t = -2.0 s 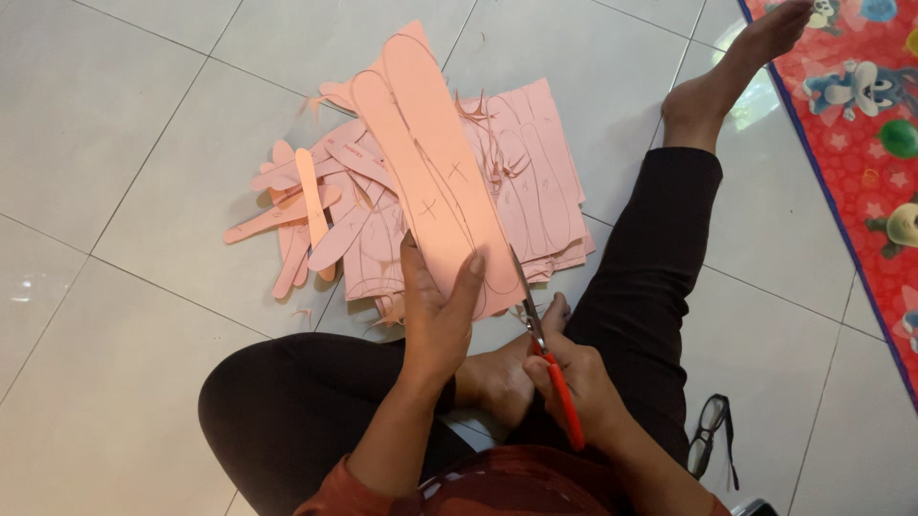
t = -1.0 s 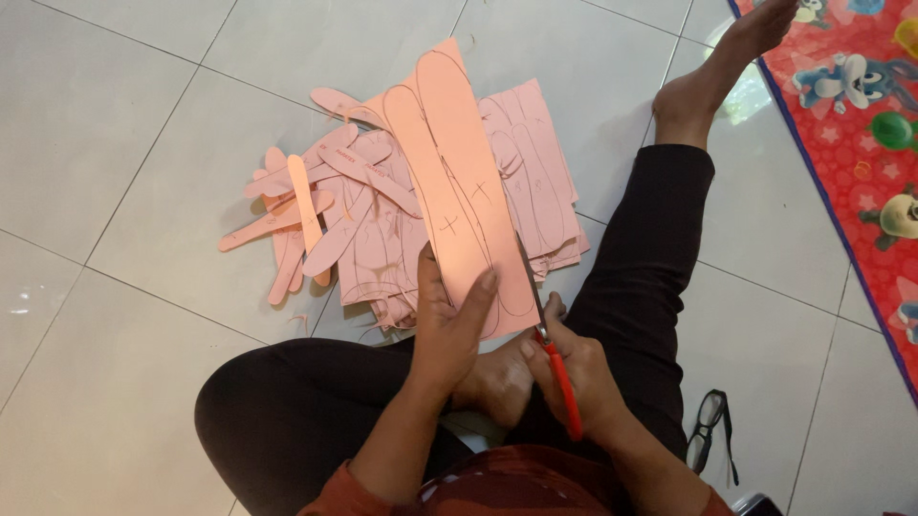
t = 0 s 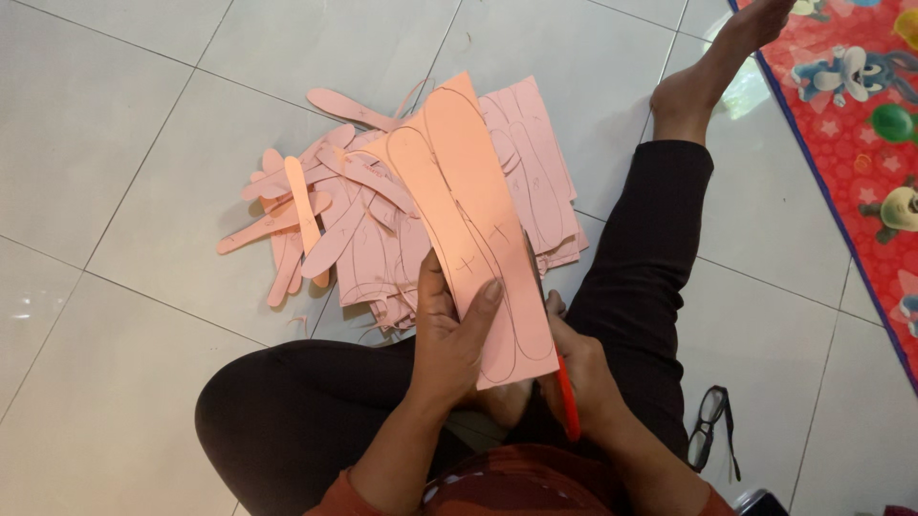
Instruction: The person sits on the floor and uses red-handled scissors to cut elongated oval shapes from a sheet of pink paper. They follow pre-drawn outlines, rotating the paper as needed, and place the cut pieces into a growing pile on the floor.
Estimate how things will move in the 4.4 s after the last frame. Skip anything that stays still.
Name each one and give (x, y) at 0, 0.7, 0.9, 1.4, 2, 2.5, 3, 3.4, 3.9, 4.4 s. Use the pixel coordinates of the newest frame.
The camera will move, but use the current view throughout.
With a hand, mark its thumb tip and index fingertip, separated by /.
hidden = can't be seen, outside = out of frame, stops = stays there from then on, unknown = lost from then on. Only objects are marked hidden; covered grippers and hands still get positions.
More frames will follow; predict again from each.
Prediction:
red-handled scissors: (559, 358) (576, 367) (593, 302) (545, 330) (548, 326) (551, 330) (562, 328) (565, 330) (568, 326) (577, 327)
pink paper sheet with drawn outlines: (472, 236) (506, 259) (496, 255) (468, 298) (500, 346) (497, 350) (501, 358) (503, 362) (494, 363) (488, 364)
left hand: (494, 286)/(468, 241) (524, 304)/(503, 257) (510, 298)/(491, 259) (465, 262)/(455, 237) (504, 299)/(494, 264) (502, 302)/(493, 264) (515, 315)/(504, 268) (519, 316)/(511, 270) (515, 319)/(513, 271) (515, 327)/(511, 285)
right hand: (530, 340)/(520, 305) (533, 335)/(527, 317) (585, 298)/(556, 328) (539, 354)/(520, 346) (539, 342)/(527, 305) (536, 332)/(521, 316) (555, 342)/(535, 281) (557, 346)/(526, 312) (565, 346)/(536, 301) (577, 346)/(543, 320)

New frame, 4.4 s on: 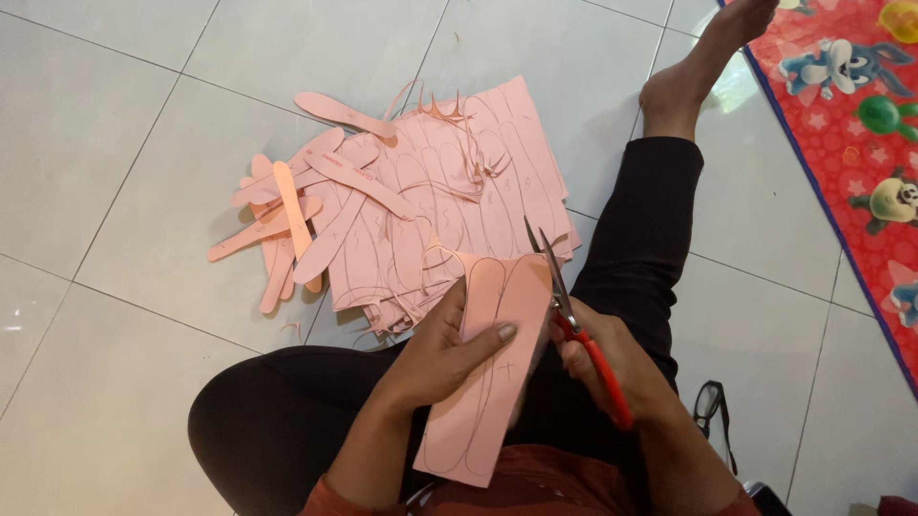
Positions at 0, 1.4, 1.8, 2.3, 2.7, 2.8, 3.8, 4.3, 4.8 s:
red-handled scissors: (572, 325) (551, 306) (541, 327) (539, 322) (542, 331) (538, 330) (545, 353) (536, 340) (539, 330)
pink paper sheet with drawn outlines: (485, 364) (413, 309) (376, 273) (379, 282) (377, 266) (376, 258) (382, 210) (407, 154) (443, 151)
left hand: (510, 327)/(506, 285) (481, 293)/(502, 278) (441, 273)/(454, 262) (490, 284)/(487, 272) (482, 282)/(483, 265) (476, 277)/(478, 263) (463, 294)/(461, 275) (455, 245)/(430, 216) (488, 268)/(467, 231)
right hand: (573, 345)/(538, 319) (554, 322)/(513, 320) (544, 336)/(522, 344) (538, 338)/(501, 316) (546, 341)/(509, 330) (545, 348)/(506, 334) (532, 374)/(543, 375) (528, 354)/(534, 354) (530, 342)/(525, 344)

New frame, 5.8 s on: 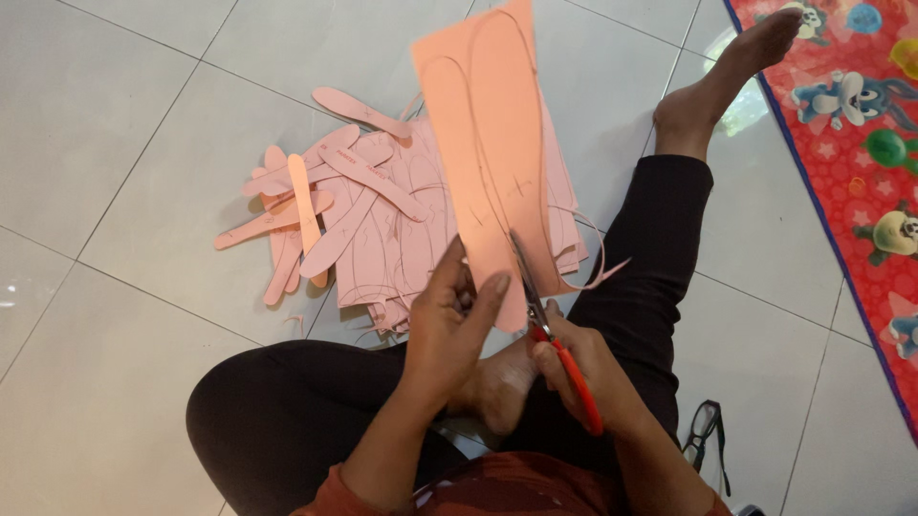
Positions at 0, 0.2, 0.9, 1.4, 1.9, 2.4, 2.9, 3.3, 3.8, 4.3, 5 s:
red-handled scissors: (548, 334) (548, 331) (547, 330) (540, 337) (540, 337) (540, 354) (540, 337) (538, 340) (535, 341) (545, 343) (550, 350)
pink paper sheet with drawn outlines: (491, 161) (513, 166) (506, 171) (497, 202) (491, 206) (478, 216) (510, 232) (506, 232) (504, 231) (518, 246) (529, 250)
elongated pink paper cutout: hidden hidden hidden hidden hidden hidden (495, 296) (496, 297) (493, 298) (506, 300) (515, 314)
left hand: (504, 280)/(477, 230) (509, 290)/(484, 234) (507, 288)/(494, 244) (491, 275)/(479, 234) (479, 263)/(460, 219) (460, 254)/(446, 215) (489, 273)/(483, 234) (488, 276)/(492, 251) (487, 274)/(490, 246) (492, 269)/(475, 226) (496, 283)/(485, 242)
right hand: (535, 342)/(532, 351) (537, 340)/(533, 346) (534, 339)/(530, 342) (528, 349)/(534, 357) (527, 350)/(537, 365) (540, 365)/(522, 378) (529, 360)/(501, 336) (522, 353)/(512, 341) (518, 351)/(509, 336) (519, 355)/(514, 335) (511, 355)/(506, 320)

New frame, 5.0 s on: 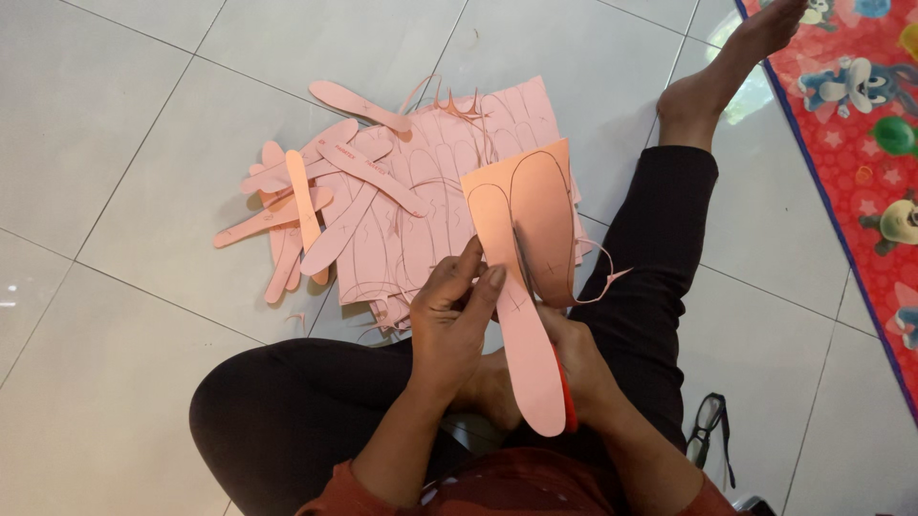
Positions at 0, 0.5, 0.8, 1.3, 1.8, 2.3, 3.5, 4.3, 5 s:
red-handled scissors: (552, 344) (548, 335) (545, 328) (545, 326) (547, 327) (553, 321) (555, 312) (541, 314) (535, 287)
pink paper sheet with drawn outlines: (531, 244) (525, 237) (533, 249) (539, 250) (547, 259) (561, 250) (566, 259) (550, 272) (552, 253)
elongated pink paper cutout: (518, 308) (517, 307) (526, 332) (529, 340) (536, 358) (546, 381) (502, 381) (456, 377) (423, 297)
left hand: (498, 277)/(487, 236) (492, 259)/(471, 218) (500, 265)/(476, 220) (504, 272)/(480, 228) (508, 262)/(497, 230) (523, 277)/(515, 245) (517, 281)/(507, 246) (505, 286)/(503, 247) (494, 250)/(509, 253)
right hand: (513, 349)/(509, 314) (519, 348)/(517, 324) (518, 348)/(516, 330) (529, 335)/(509, 320) (526, 346)/(517, 331) (532, 333)/(511, 314) (542, 328)/(528, 325) (528, 331)/(520, 326) (525, 289)/(509, 325)

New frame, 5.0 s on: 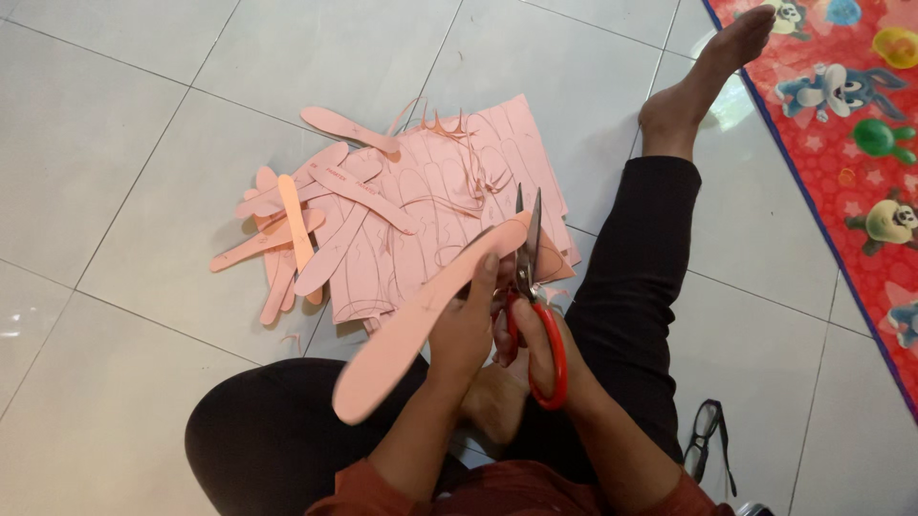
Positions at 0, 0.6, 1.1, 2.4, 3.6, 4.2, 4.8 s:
red-handled scissors: (531, 298) (533, 308) (531, 318) (523, 333) (529, 334) (525, 342) (524, 342)
pink paper sheet with drawn outlines: (546, 264) (540, 277) (457, 253) (420, 204) (433, 193) (411, 214) (443, 262)
elongated pink paper cutout: (420, 312) (399, 324) (372, 304) (351, 291) (373, 236) (373, 209) (377, 207)
left hand: (489, 263)/(504, 265) (478, 272)/(493, 265) (465, 264)/(466, 237) (466, 264)/(452, 241) (485, 276)/(454, 226) (473, 282)/(434, 219) (469, 281)/(442, 225)
right hand: (521, 301)/(507, 338) (530, 310)/(505, 334) (529, 320)/(515, 348) (523, 345)/(491, 336) (516, 344)/(511, 332) (514, 356)/(522, 358) (513, 354)/(518, 364)

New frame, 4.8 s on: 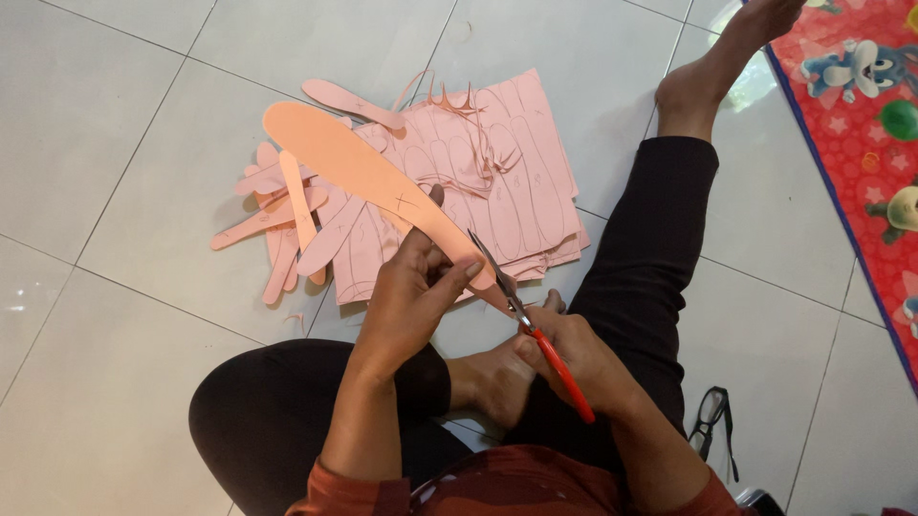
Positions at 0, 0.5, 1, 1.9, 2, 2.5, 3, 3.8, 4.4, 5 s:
red-handled scissors: (528, 325) (532, 314) (538, 293) (541, 288) (570, 275) (536, 315) (537, 311) (535, 317) (544, 321) (545, 319)
pink paper sheet with drawn outlines: (448, 244) (459, 274) (459, 274) (483, 253) (493, 281) (502, 302) (503, 299) (503, 334) (510, 341) (506, 350)
elongated pink paper cutout: (382, 186) (385, 176) (309, 141) stops
left hand: (474, 263)/(447, 205) (472, 255)/(460, 227) (444, 268)/(475, 229) (476, 261)/(460, 223) (486, 286)/(473, 237) (500, 299)/(477, 257) (501, 300)/(477, 257) (491, 271)/(475, 245) (499, 285)/(482, 250) (504, 288)/(489, 256)
right hand: (516, 338)/(521, 347) (520, 323)/(528, 344) (527, 305)/(527, 323) (531, 309)/(523, 301) (554, 286)/(535, 276) (515, 323)/(510, 301) (525, 317)/(519, 317) (523, 324)/(505, 318) (528, 324)/(516, 310) (529, 334)/(516, 299)

